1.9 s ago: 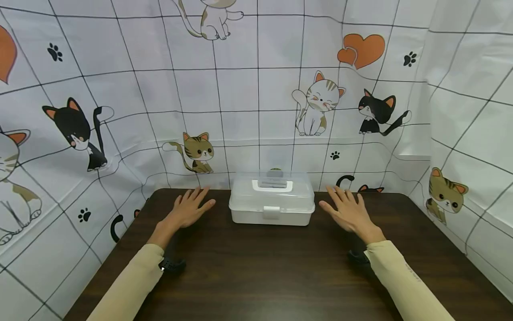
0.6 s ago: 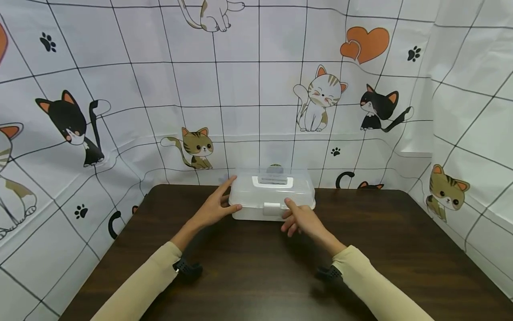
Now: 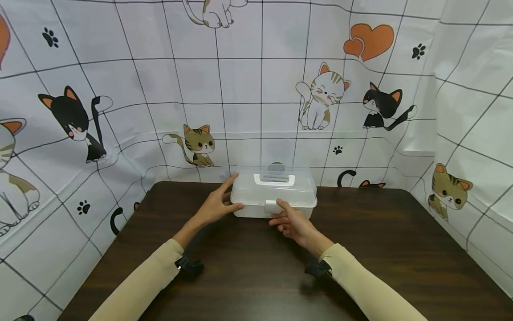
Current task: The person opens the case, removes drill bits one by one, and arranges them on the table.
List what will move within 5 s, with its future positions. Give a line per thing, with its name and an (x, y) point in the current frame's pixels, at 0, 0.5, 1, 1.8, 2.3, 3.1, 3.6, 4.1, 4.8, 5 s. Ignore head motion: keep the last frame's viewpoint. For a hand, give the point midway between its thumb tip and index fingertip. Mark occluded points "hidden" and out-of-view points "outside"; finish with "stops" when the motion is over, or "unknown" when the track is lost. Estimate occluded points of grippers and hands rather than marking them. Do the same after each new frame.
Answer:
right hand: (271, 208) (272, 208) (272, 208) (273, 206) (273, 206) (274, 205) (273, 210) (273, 215) (276, 218) (278, 219)

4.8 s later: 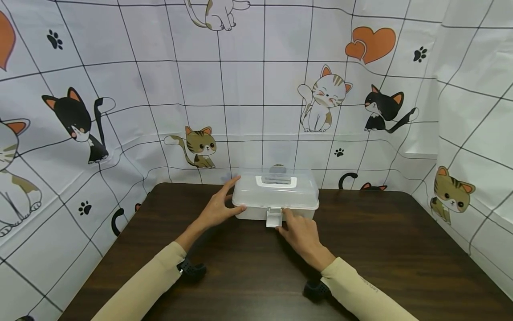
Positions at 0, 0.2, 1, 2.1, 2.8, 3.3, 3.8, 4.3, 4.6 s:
white plastic case with clear lid: (275, 195) (275, 196) (275, 196) (272, 198) (271, 203) (270, 211) (271, 220) (272, 225) (272, 229)
right hand: (277, 220) (279, 221) (301, 192) (305, 191) (310, 190) (315, 182) (319, 173) (317, 178) (316, 185)

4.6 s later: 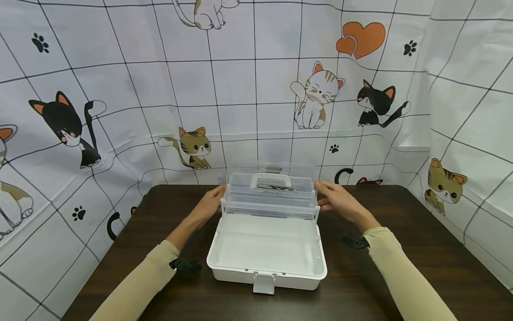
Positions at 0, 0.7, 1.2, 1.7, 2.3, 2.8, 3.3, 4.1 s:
left hand: (229, 185) (227, 200) (226, 206) (223, 196) (231, 180) stops
right hand: (312, 182) (307, 195) (306, 199) (307, 199) (315, 179) (299, 175) (287, 178) (282, 185)

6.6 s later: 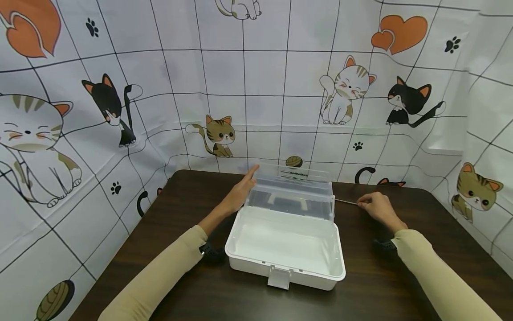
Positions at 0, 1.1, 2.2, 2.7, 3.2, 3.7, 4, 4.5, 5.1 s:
thick twist drill bit: hidden (296, 175) (298, 175) (304, 175) (315, 173) (344, 176) (355, 190) (351, 201) (350, 204)
right hand: (354, 203) (307, 178) (309, 179) (314, 171) (325, 170) (356, 176) (366, 188) (360, 200) (358, 203)

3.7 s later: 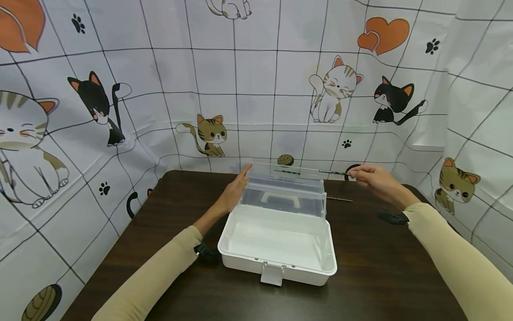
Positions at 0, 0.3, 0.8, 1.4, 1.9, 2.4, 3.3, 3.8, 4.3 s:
thick twist drill bit: (334, 173) (345, 186) (341, 197) stops
right hand: (345, 173) (356, 185) (350, 196) (348, 199) (348, 199) (347, 199) (313, 163) (295, 176) (296, 177)

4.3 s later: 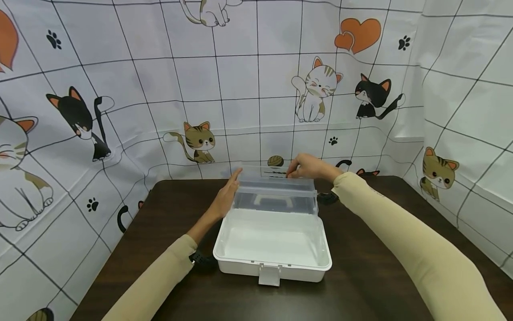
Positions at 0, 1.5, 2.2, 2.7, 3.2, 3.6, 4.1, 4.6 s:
slim metal drill bit: (276, 173) (290, 168) (325, 170) (330, 193) (329, 194) stops
right hand: (285, 177) (300, 166) (335, 172) (337, 192) (336, 193) (336, 195) (336, 196) (335, 190)

